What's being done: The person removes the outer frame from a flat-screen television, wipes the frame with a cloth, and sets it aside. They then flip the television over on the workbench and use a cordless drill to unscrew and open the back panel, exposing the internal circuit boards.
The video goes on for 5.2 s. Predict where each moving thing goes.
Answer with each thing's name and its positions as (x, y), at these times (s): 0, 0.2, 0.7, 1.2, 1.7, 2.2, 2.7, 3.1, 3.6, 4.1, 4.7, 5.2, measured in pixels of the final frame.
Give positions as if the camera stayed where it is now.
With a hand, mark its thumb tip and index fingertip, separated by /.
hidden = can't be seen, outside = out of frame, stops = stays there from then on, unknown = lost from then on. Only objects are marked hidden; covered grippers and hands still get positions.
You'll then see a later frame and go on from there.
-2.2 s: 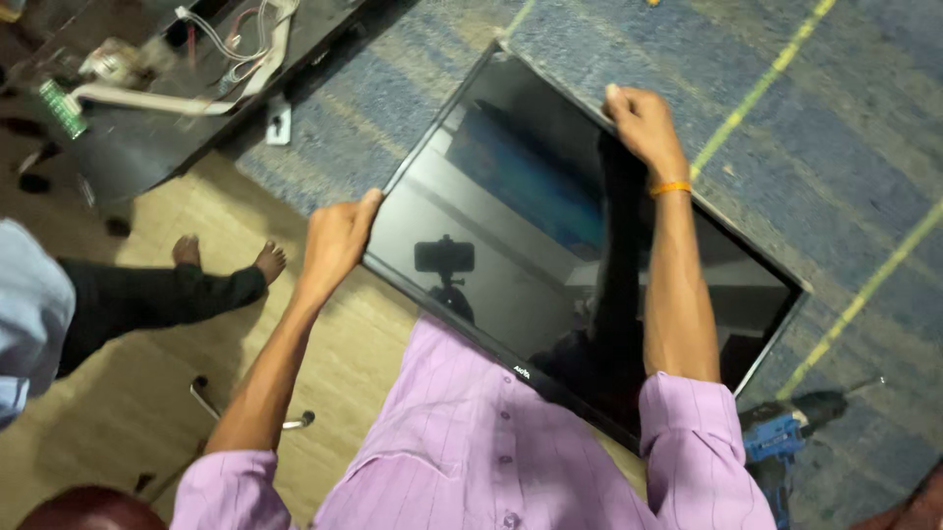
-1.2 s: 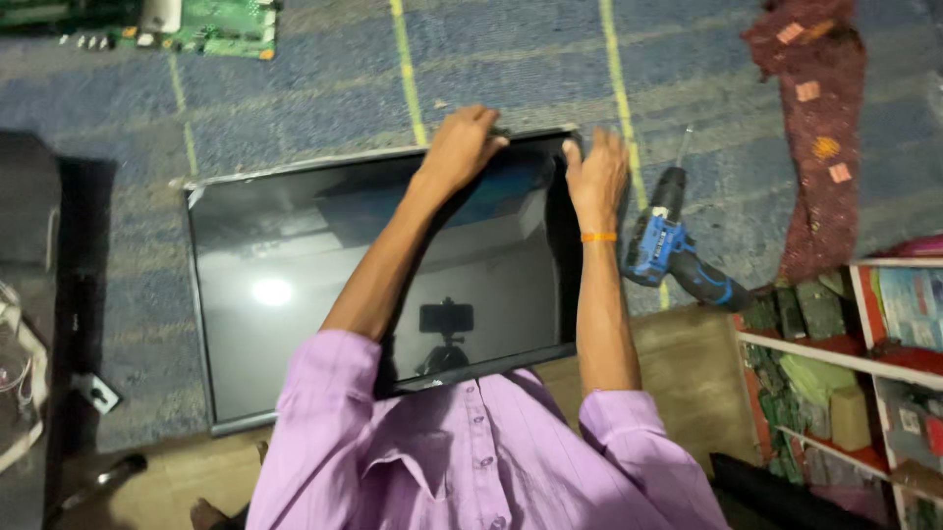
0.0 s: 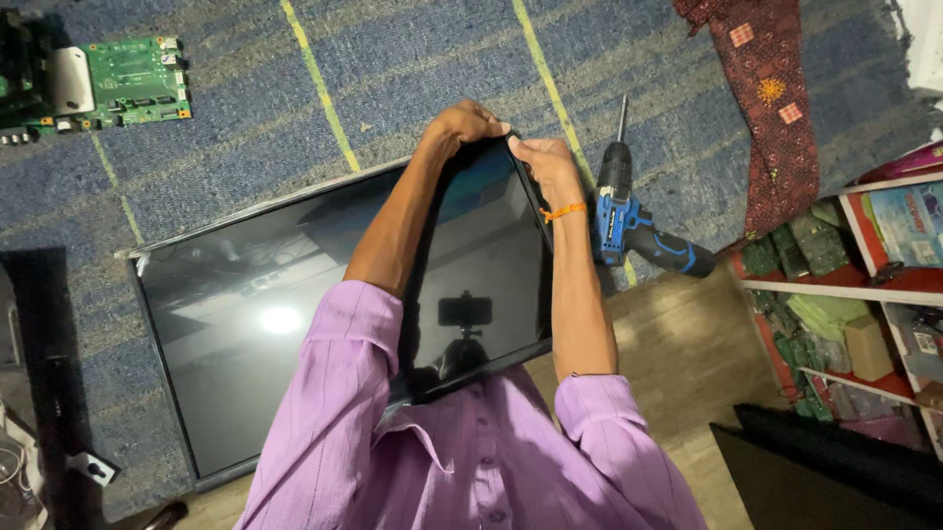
black flat-screen television: (346, 303) (346, 303) (352, 301) (350, 299) (361, 297) (369, 288) (372, 286) (376, 289) (376, 290) (377, 290) (386, 274) (390, 281)
left hand: (534, 121)/(516, 125) (534, 124)/(511, 130) (466, 118)/(433, 137) (458, 108)/(435, 129) (456, 108)/(433, 133) (381, 142)/(364, 158) (385, 151)/(362, 164) (383, 148)/(361, 160) (298, 142)/(286, 173) (266, 153)/(254, 183) (231, 187)/(230, 217) (266, 194)/(249, 219)
right hand: (488, 113)/(491, 142) (485, 116)/(490, 142) (522, 143)/(533, 180) (521, 135)/(531, 178) (521, 142)/(532, 149) (372, 158)/(367, 147) (336, 171)/(375, 172) (346, 171)/(359, 173) (383, 121)/(434, 138) (391, 150)/(414, 149) (246, 204)/(272, 193) (249, 227)/(261, 226)

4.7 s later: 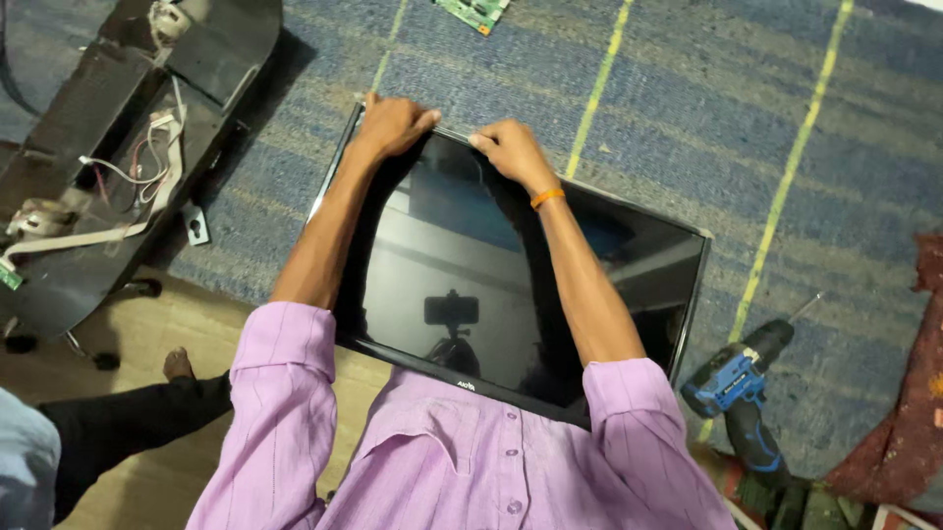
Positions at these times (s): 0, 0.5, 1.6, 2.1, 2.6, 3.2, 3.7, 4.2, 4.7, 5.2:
black flat-screen television: (501, 265) (502, 273) (495, 271) (456, 282) (457, 269) (463, 261) (464, 255) (468, 256) (454, 260) (475, 268)
left hand: (457, 108)/(430, 127) (476, 134)/(439, 139) (361, 91)/(361, 103) (269, 262)/(253, 303) (266, 247)/(248, 293) (283, 245)/(271, 256) (657, 358)/(683, 345) (634, 357)/(624, 336) (614, 360)/(607, 335) (605, 367)/(619, 350)
right hand: (455, 129)/(476, 136) (446, 148)/(452, 154) (414, 124)/(432, 129) (720, 293)/(709, 298) (699, 294)/(666, 319) (646, 395)/(653, 385) (649, 361)/(636, 364) (626, 349)/(616, 358) (611, 362)/(599, 365) (603, 372)/(616, 375)

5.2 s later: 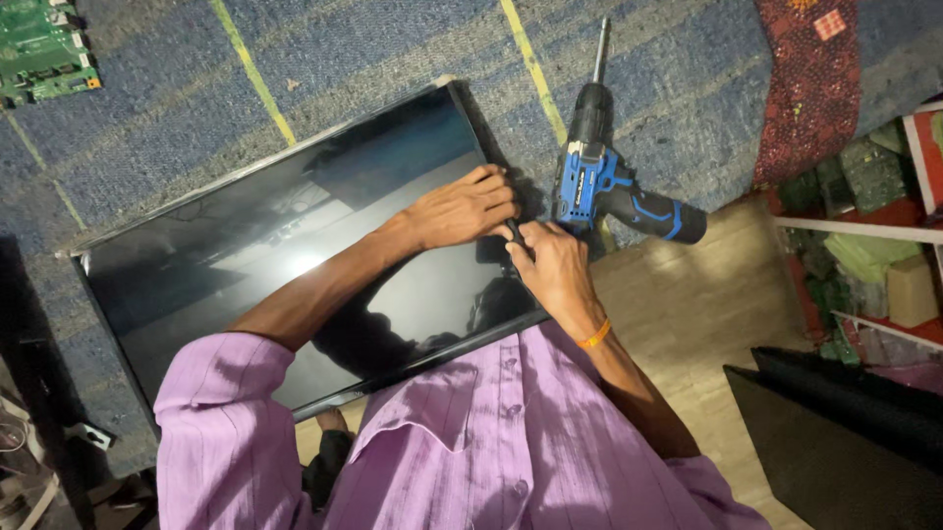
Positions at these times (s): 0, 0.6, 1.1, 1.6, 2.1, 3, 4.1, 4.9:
black flat-screen television: (324, 265) (317, 263) (317, 262) (309, 260) (322, 263) (325, 266) (366, 223) (339, 248)
left hand: (506, 239)/(509, 214) (519, 225)/(512, 217) (521, 231)/(515, 217) (557, 240)/(524, 232) (436, 55)/(408, 79) (227, 165)/(218, 164) (132, 264)/(166, 271) (273, 105)/(266, 126)
right hand: (509, 244)/(523, 237) (520, 236)/(515, 239) (522, 240)/(526, 247) (537, 258)/(537, 268) (473, 130)/(475, 142) (467, 56)/(480, 66) (543, 76)/(565, 119) (285, 82)/(344, 87)

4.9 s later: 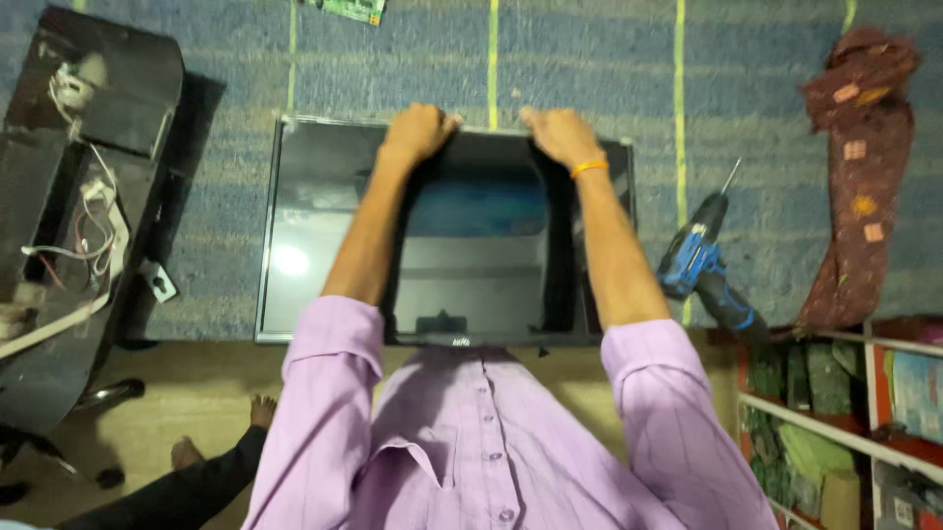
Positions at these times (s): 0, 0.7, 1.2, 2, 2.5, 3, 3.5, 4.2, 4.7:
black flat-screen television: (448, 236) (458, 240) (457, 233) (470, 213) (569, 227) (772, 208) (917, 170) (865, 171) (561, 142)
left hand: (474, 108)/(448, 120) (301, 134)/(282, 118) (271, 251)/(280, 249) (288, 183)/(305, 171) (342, 198)/(354, 182) (567, 156)/(584, 164) (714, 154)/(691, 183) (732, 39)/(700, 77) (469, 0)/(489, 19)
right hand: (504, 97)/(528, 123) (674, 178)/(680, 174) (598, 361)/(570, 345) (533, 297)/(535, 285) (615, 343)/(614, 326) (932, 391)/(920, 381) outside (876, 260)/outside (580, 273)/(607, 209)

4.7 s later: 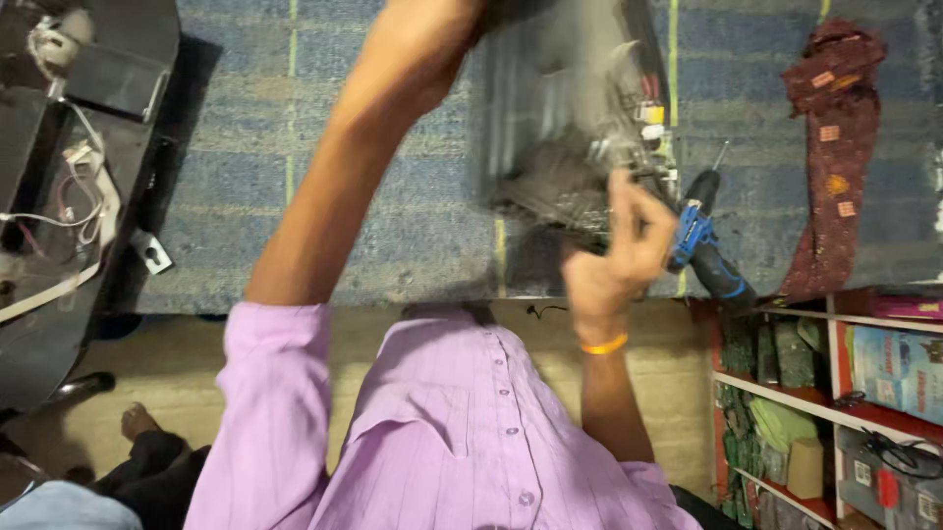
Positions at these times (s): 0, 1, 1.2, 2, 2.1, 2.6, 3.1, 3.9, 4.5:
black flat-screen television: (575, 110) (496, 165) (476, 163) stops
left hand: outside (350, 124)/(333, 133) (320, 152)/(314, 153) (275, 281)/(275, 279) (282, 272)/(288, 272) (297, 248)/(303, 245) (296, 270)/(356, 264) (347, 242)/(400, 253) (367, 254)/(403, 262)
right hand: (589, 238)/(621, 172) (446, 293)/(447, 271) (438, 293)/(434, 275) (389, 287)/(377, 274) (369, 288)/(355, 276) (345, 285)/(331, 273) (328, 317)/(323, 294) (368, 298)/(385, 284) (728, 228)/(724, 212)

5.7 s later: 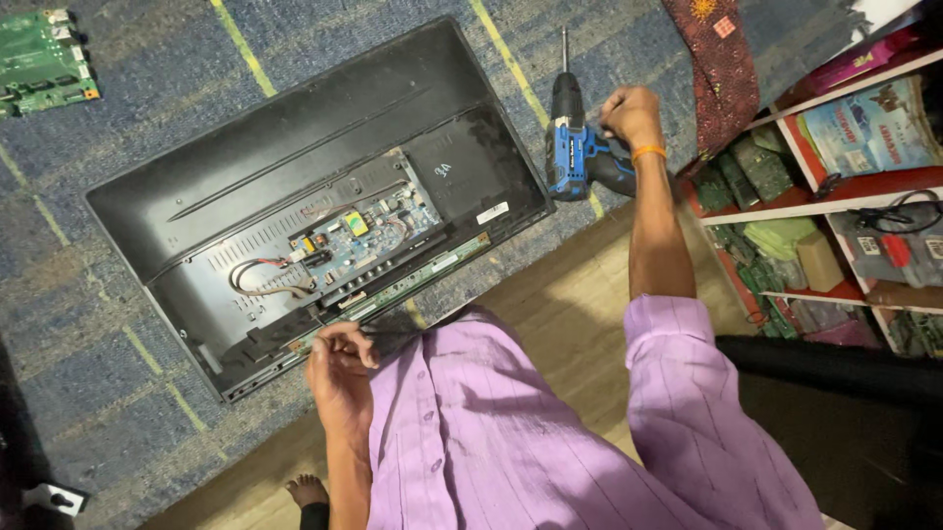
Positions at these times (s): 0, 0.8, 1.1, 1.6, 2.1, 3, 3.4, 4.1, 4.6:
blue and black cordless drill: (573, 152) (573, 152) (573, 152) (580, 152) (595, 125) (550, 117) (517, 184) (469, 240) (455, 247)
left hand: (312, 343)/(349, 328) (410, 249)/(436, 244) (387, 289)/(397, 269) (187, 418)/(198, 399) (117, 387)/(110, 385) (140, 387)/(119, 399) (133, 409)/(131, 413) (279, 365)/(292, 351) (294, 358)/(310, 344)
right hand: (595, 111)/(595, 107) (436, 275)/(424, 268) (509, 214)/(505, 202) (599, 185)/(606, 125) (592, 165)/(619, 133) (566, 163)/(517, 171) (508, 224)/(488, 197) (478, 270)/(466, 221) (475, 280)/(463, 243)

